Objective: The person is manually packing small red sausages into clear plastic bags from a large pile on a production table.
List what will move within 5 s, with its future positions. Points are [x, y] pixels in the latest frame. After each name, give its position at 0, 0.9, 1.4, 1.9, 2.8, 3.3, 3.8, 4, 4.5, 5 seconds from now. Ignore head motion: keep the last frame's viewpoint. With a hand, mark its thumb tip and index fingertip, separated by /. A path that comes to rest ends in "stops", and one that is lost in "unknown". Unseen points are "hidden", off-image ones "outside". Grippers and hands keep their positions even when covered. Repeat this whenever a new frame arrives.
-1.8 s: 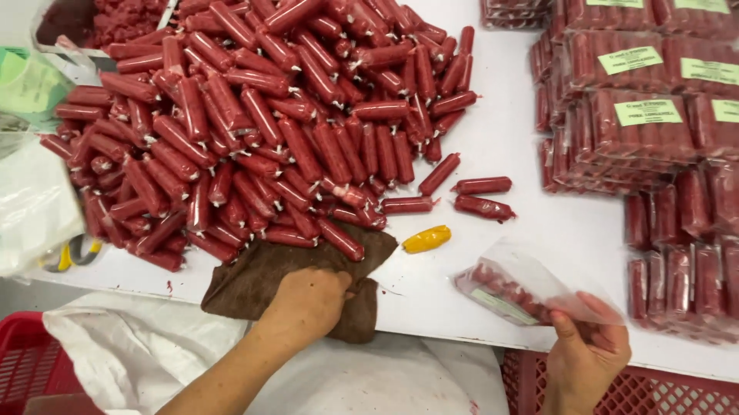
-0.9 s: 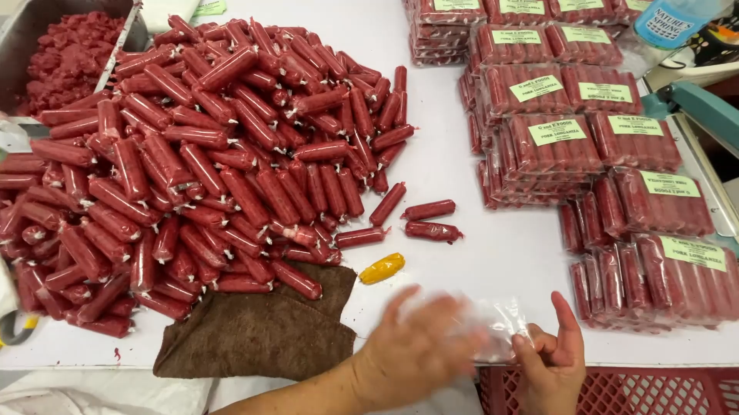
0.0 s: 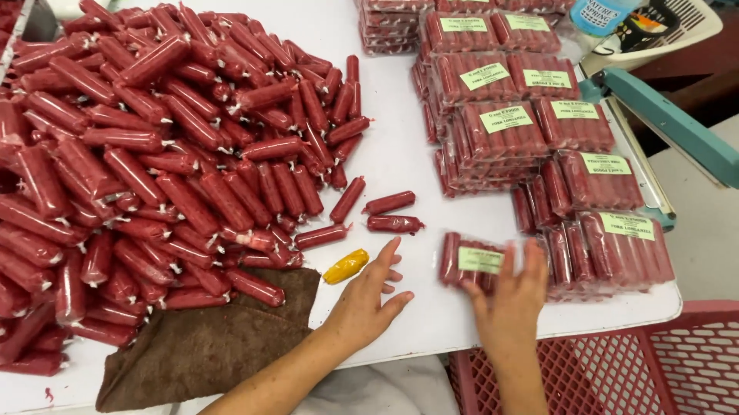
filled labeled bag of sausages: [479, 262] [480, 209] [483, 215] [485, 221] stops
small yellow cutter: [345, 266] [345, 266] [345, 266] [345, 266] [345, 266] [345, 266] [361, 268] [339, 221] [356, 209] [416, 209]
clear plastic bag: hidden hidden hidden outside [118, 336] [509, 308] [470, 275] stops
left hand: [410, 299]/[397, 243] [413, 318]/[427, 277] outside outside [178, 360]/[173, 346] [429, 318]/[430, 295] [347, 278]/[358, 260] [347, 239]/[344, 195] [351, 226]/[363, 187] [412, 221]/[425, 192]
right hand: [463, 286]/[507, 243] [447, 252]/[454, 212] unknown

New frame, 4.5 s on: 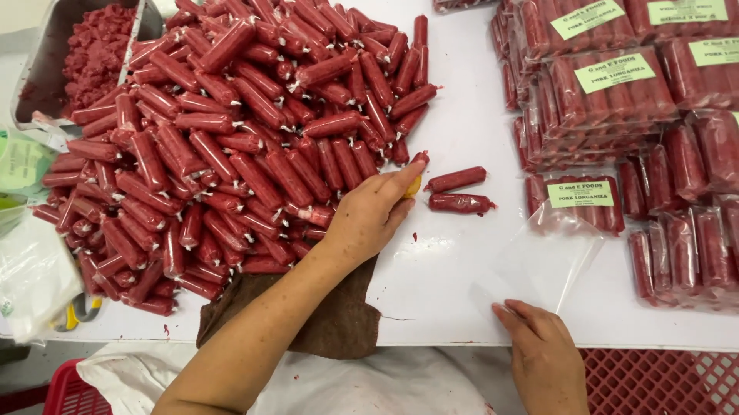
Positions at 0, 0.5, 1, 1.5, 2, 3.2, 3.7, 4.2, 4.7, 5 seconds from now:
small yellow cutter: [412, 186] [482, 186] [460, 159] [469, 163] hidden [474, 121] stops
small red sausage: [456, 179] [456, 179] [456, 179] [456, 179] [456, 179] [456, 247] [450, 255] stops
small red sausage: [460, 203] [460, 203] [460, 203] [460, 203] [460, 203] [457, 265] [453, 279] stops
small red sausage: [418, 163] [418, 163] [418, 163] [418, 163] [418, 163] [418, 163] [412, 171] [463, 262] [457, 266] [457, 266]
small red sausage: [378, 213] [378, 213] [378, 213] [378, 213] [378, 213] [378, 213] [378, 213] [378, 213] [446, 236] [444, 207]
left hand: [407, 203]/[419, 162] [476, 200]/[493, 166] [453, 171]/[465, 133] [462, 175]/[477, 142] [492, 139]/[505, 100] [449, 281]/[466, 247] [410, 181]/[431, 164] [449, 264]/[454, 239] [432, 251]/[448, 217] [451, 198]/[446, 191]

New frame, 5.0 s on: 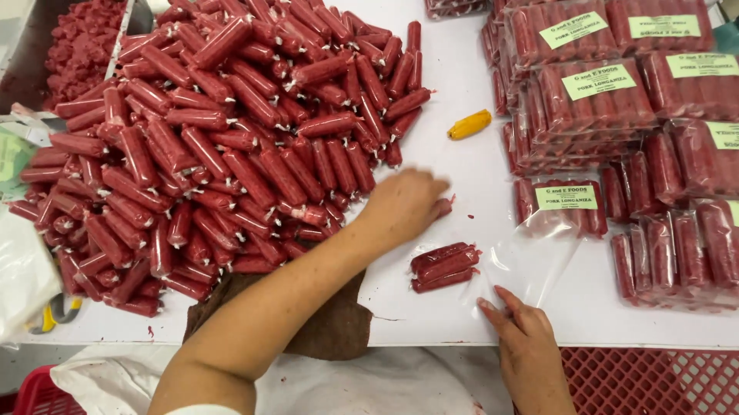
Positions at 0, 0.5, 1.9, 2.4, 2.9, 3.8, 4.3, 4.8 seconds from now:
small yellow cutter: [469, 124] [482, 130] [440, 107] stops
clear plastic bag: [524, 263] [527, 263] [524, 259] [544, 304] [474, 300] [463, 288] [444, 281] [445, 278]
small red sausage: [438, 256] [438, 256] [459, 255] [434, 334] [413, 331] hidden hidden [448, 273]
small red sausage: [445, 280] [445, 280] hidden [453, 357] [438, 349] hidden hidden [457, 297]
small red sausage: [448, 266] [448, 266] [462, 263] [455, 341] [430, 334] hidden hidden hidden
small red sausage: [436, 210] [426, 220] [448, 250] [446, 310] [430, 308] hidden hidden [450, 253]
left hand: [444, 200]/[439, 193] [466, 138]/[472, 128] [450, 282]/[474, 251] [415, 363]/[456, 301] [413, 360]/[430, 301] [415, 337]/[441, 293] [402, 344]/[449, 279] [441, 309]/[454, 247]
right hand: [505, 329]/[483, 303] [505, 325]/[488, 301] [501, 325]/[479, 296] [543, 341]/[554, 275] [456, 362]/[448, 296] [438, 335]/[433, 273] [429, 352]/[420, 280] [474, 315]/[475, 298]

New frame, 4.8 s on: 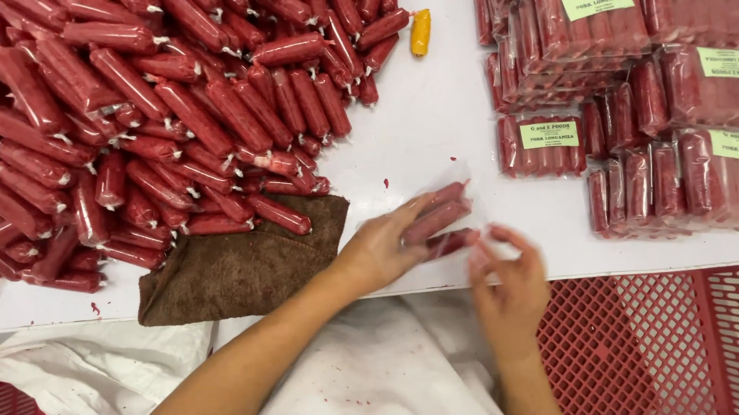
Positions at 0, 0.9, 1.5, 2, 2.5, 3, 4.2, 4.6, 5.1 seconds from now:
clear plastic bag: [436, 225] [417, 214] [402, 233] [405, 235] [417, 230] [429, 221] [442, 225] [439, 234] [444, 230]
small red sausage: [439, 219] [429, 199] [423, 211] [423, 211] [423, 211] hidden hidden hidden hidden
small red sausage: [448, 243] [431, 241] [428, 259] [428, 259] [428, 259] hidden hidden hidden hidden
small red sausage: [439, 198] [422, 183] [416, 194] [416, 194] [416, 194] hidden hidden hidden hidden
small red sausage: [279, 213] [279, 213] [272, 198] [335, 258] [414, 233] [437, 221] hidden [445, 213] hidden
left hand: [434, 257]/[445, 191] [410, 245]/[432, 217] [290, 228]/[294, 223] [319, 269]/[317, 244] [402, 252]/[406, 229] [401, 242]/[403, 243] [381, 289]/[389, 287] [410, 266]/[442, 237] [456, 253]/[461, 224]
right hand: [467, 260]/[469, 243] [450, 226]/[448, 209] [450, 231]/[447, 195] [451, 232]/[447, 193] [459, 233]/[461, 189] [467, 207]/[444, 176] [425, 225]/[412, 212] [460, 288]/[469, 284] [455, 299]/[449, 295]

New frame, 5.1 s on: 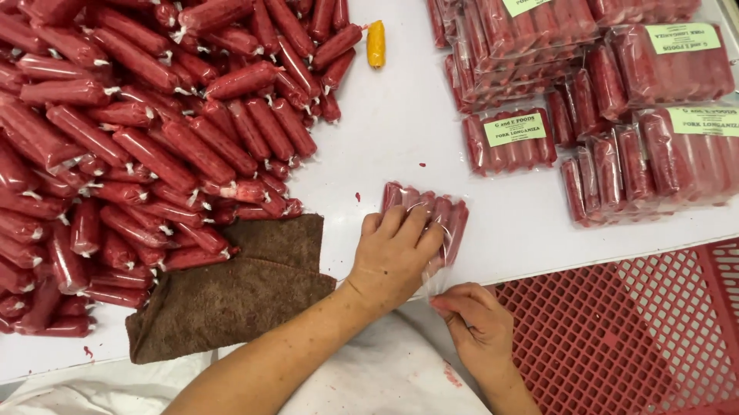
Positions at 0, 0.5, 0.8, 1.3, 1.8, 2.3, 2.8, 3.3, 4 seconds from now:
clear plastic bag: [421, 236] [432, 238] [422, 241] [402, 247] [407, 242] [407, 240] [409, 258] [406, 254] [403, 248]
left hand: [436, 257]/[435, 229] [425, 245]/[432, 232] [402, 247]/[427, 222] [360, 261]/[327, 205] [413, 271]/[372, 194] [408, 249]/[376, 183] [393, 282]/[365, 185] [332, 262]/[307, 177] [372, 207]/[366, 181]
right hand: [441, 304]/[434, 301] [429, 310]/[421, 304] [407, 331]/[397, 315] [419, 277]/[432, 225] [411, 286]/[426, 204] stops

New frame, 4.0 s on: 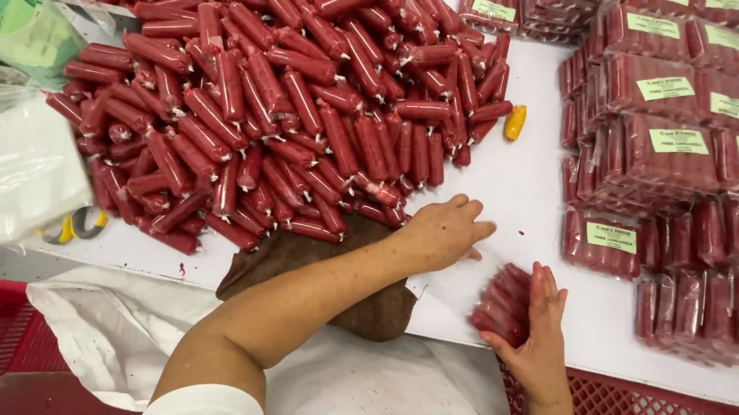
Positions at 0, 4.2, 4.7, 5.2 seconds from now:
clear plastic bag: [494, 297] [501, 295] [515, 298] [529, 302]
small red sausage: [505, 304] [518, 301] [535, 303] hidden
light green paper label: hidden outside [463, 277] [518, 303]
left hand: [471, 251]/[475, 227] [91, 36]/[104, 18] [458, 269]/[451, 272] [518, 295]/[506, 294]
right hand: [482, 332]/[538, 266] [501, 348]/[541, 267] [521, 356]/[560, 273] [532, 337]/[563, 273]

